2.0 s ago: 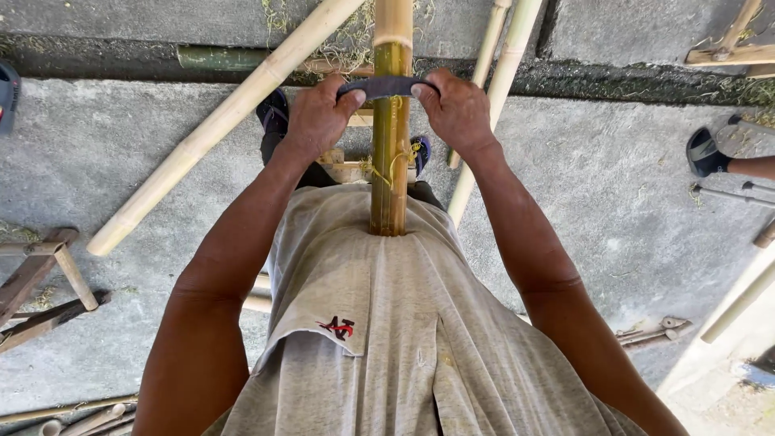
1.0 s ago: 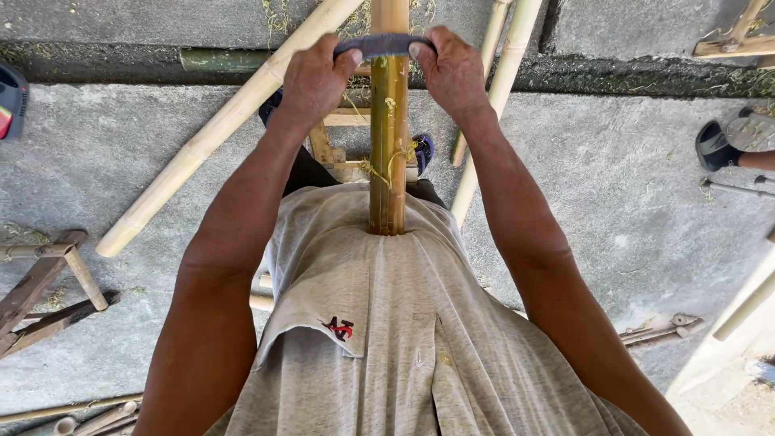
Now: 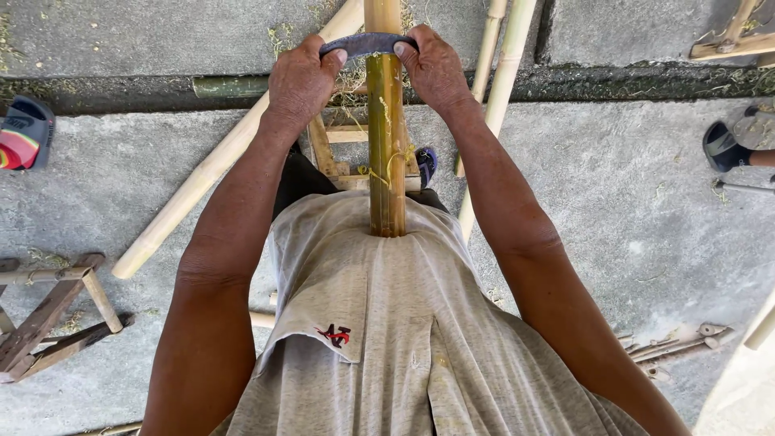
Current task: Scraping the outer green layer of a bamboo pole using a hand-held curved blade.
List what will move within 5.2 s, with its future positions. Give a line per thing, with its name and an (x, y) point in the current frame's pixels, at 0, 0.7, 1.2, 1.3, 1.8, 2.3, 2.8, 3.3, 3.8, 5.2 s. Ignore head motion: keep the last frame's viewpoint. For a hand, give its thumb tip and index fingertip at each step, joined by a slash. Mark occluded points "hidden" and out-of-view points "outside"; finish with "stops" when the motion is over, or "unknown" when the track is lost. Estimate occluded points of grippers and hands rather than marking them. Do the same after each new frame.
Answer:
curved metal blade: (368, 42) (368, 100) (372, 203) (370, 207) (359, 46) (363, 88) (368, 149) (360, 131) (360, 82) (351, 71)
left hand: (341, 54)/(327, 56) (342, 113)/(326, 122) (343, 215)/(330, 217) (341, 218)/(328, 221) (328, 58)/(316, 70) (333, 102)/(323, 110) (334, 164)/(322, 172) (326, 144)/(314, 152) (329, 97)/(318, 106) (322, 87)/(316, 100)
right hand: (397, 44)/(408, 47) (410, 94)/(418, 95) (405, 206)/(412, 198) (406, 213)/(414, 204) (393, 47)/(403, 45) (397, 86)/(407, 84) (403, 148)/(410, 147) (401, 129)/(403, 134) (395, 81)/(404, 80) (388, 65)/(392, 63)

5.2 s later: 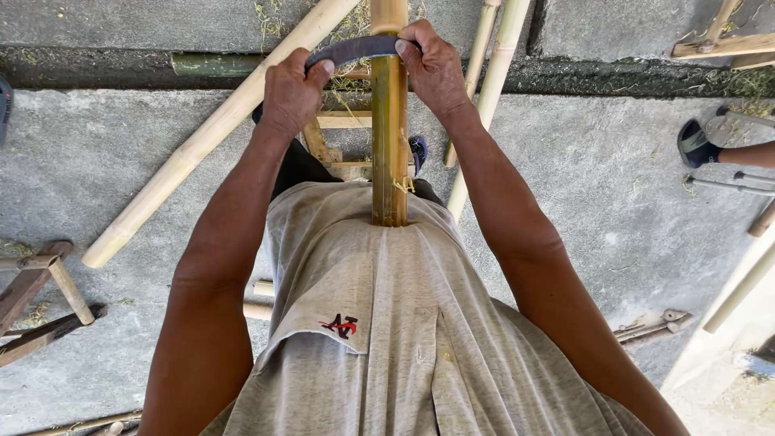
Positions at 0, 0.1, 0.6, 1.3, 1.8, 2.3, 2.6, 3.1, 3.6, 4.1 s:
curved metal blade: (360, 47) (363, 59) (360, 128) (363, 96) (369, 79) (367, 154) (365, 37) (370, 144) (366, 205) (373, 193)
left hand: (329, 63)/(321, 77) (333, 76)/(324, 89) (330, 143)/(324, 153) (330, 110)/(316, 114) (338, 95)/(327, 103) (335, 166)/(329, 173) (330, 53)/(320, 61) (338, 157)/(329, 167) (342, 217)/(329, 217) (341, 206)/(331, 206)
right hand: (398, 43)/(401, 41) (400, 53)/(401, 57) (399, 122)/(404, 125) (405, 89)/(403, 94) (410, 75)/(409, 75) (412, 153)/(412, 153) (403, 36)/(403, 33) (413, 141)/(411, 137) (413, 211)/(407, 199) (417, 196)/(407, 184)

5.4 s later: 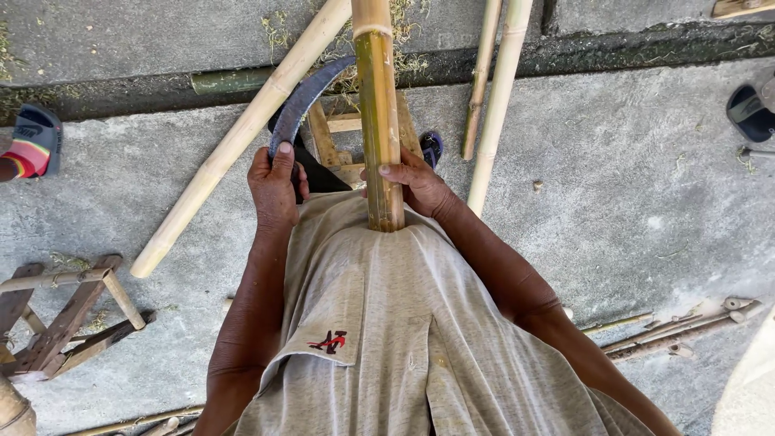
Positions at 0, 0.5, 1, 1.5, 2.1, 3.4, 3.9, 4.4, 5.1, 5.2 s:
curved metal blade: (304, 94) (361, 80) (376, 43) (389, 48) (401, 81) (402, 68) (401, 58) (399, 59) (385, 62) (389, 62)
thick green and yellow bamboo pole: (379, 115) (382, 101) (382, 90) (381, 93) (381, 96) (379, 101) stops
left hand: (286, 141)/(290, 158) (340, 103)/(330, 86) (338, 70)/(324, 60) (344, 62)/(338, 62) (344, 76)/(339, 80) (366, 79)/(346, 78) (356, 74)/(345, 72) (354, 72)/(341, 75) (344, 72)/(332, 73) (338, 75)/(331, 75)
right hand: (382, 166)/(371, 150) (385, 172)/(375, 152) (381, 178)/(389, 151) (379, 184)/(390, 157) (379, 183)/(387, 155) (382, 187)/(380, 167) (382, 191)/(378, 172) stops

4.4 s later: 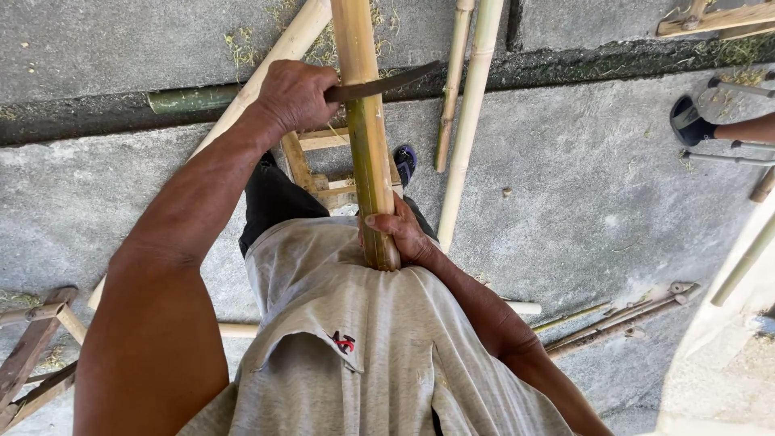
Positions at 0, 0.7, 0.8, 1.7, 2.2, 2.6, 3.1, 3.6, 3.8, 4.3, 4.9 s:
curved metal blade: (381, 85) (368, 88) (371, 88) (375, 65) (381, 81) (366, 55) (323, 27) (279, 75) (281, 90) (280, 112) (272, 96)
thick green and yellow bamboo pole: (367, 134) (364, 137) (367, 137) (370, 141) (373, 139) (370, 137) (372, 134) (387, 146) (390, 152) (397, 138) (397, 133)
left hand: (336, 97)/(323, 100) (326, 98)/(314, 98) (320, 100)/(313, 101) (320, 80)/(317, 80) (338, 95)/(326, 94) (325, 79)/(314, 78) (300, 51)/(292, 54) (275, 124)/(277, 132) (275, 139)/(278, 153) (277, 159)/(282, 169) (278, 146)/(283, 156)
right hand: (372, 221)/(362, 199) (369, 223)/(363, 201) (369, 223)/(363, 203) (367, 222)/(369, 199) (372, 223)/(367, 206) (374, 226)/(367, 209) (379, 219)/(367, 202) (373, 209)/(371, 189) (372, 206)/(374, 187) (375, 197)/(380, 179) (374, 206)/(380, 185)

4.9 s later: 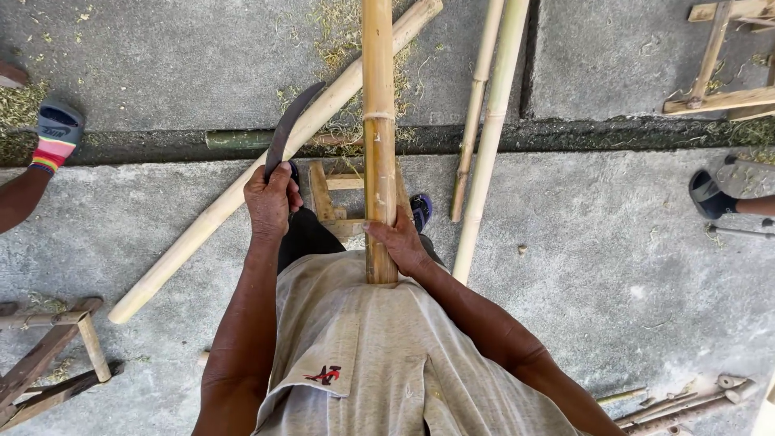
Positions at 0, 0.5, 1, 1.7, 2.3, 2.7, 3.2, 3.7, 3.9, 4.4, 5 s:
curved metal blade: (287, 121) (286, 122) (309, 121) (378, 114) (379, 112) (379, 114) (377, 113) (376, 152) (376, 177) (377, 256) (381, 117)
thick green and yellow bamboo pole: (380, 145) (381, 144) (383, 143) (380, 182) stops
left hand: (286, 163)/(290, 173) (278, 169)/(284, 177) (288, 157)/(294, 164) (355, 123)/(344, 130) (355, 119)/(346, 128) (358, 119)/(345, 126) (357, 119)/(343, 126) (358, 161)/(342, 162) (357, 184)/(341, 186) (356, 266)/(342, 266) (360, 122)/(345, 129)
right hand: (366, 225)/(377, 209) (368, 207)/(379, 189) (370, 213)/(381, 196) (403, 114)/(408, 99) (403, 115)/(408, 115) (401, 116)/(407, 117) (398, 116)/(408, 115) (398, 154)/(408, 151) (398, 178)/(410, 176) (397, 259)/(408, 254) (402, 119)/(414, 120)

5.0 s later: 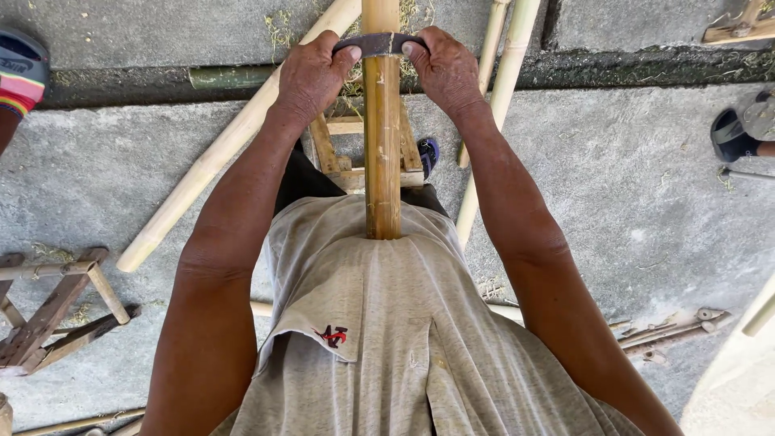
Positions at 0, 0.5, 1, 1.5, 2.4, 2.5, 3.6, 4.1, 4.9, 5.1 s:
curved metal blade: (380, 44) (377, 58) (377, 131) (378, 214) (378, 56) (378, 68) (380, 132) (385, 154) (382, 72) (383, 108)
left hand: (355, 50)/(338, 60) (352, 67)/(339, 76) (354, 141)/(339, 147) (354, 218)/(338, 220) (354, 61)/(338, 66) (354, 75)/(338, 84) (354, 141)/(340, 150) (359, 161)/(342, 173) (361, 81)/(343, 86) (363, 114)/(344, 121)
right hand: (404, 46)/(419, 47) (402, 58)/(414, 63) (401, 132)/(417, 135) (402, 215)/(409, 212) (405, 60)/(409, 63) (406, 71)/(409, 76) (408, 134)/(417, 136) (414, 157)/(413, 161) (407, 77)/(409, 84) (409, 109)/(413, 113)

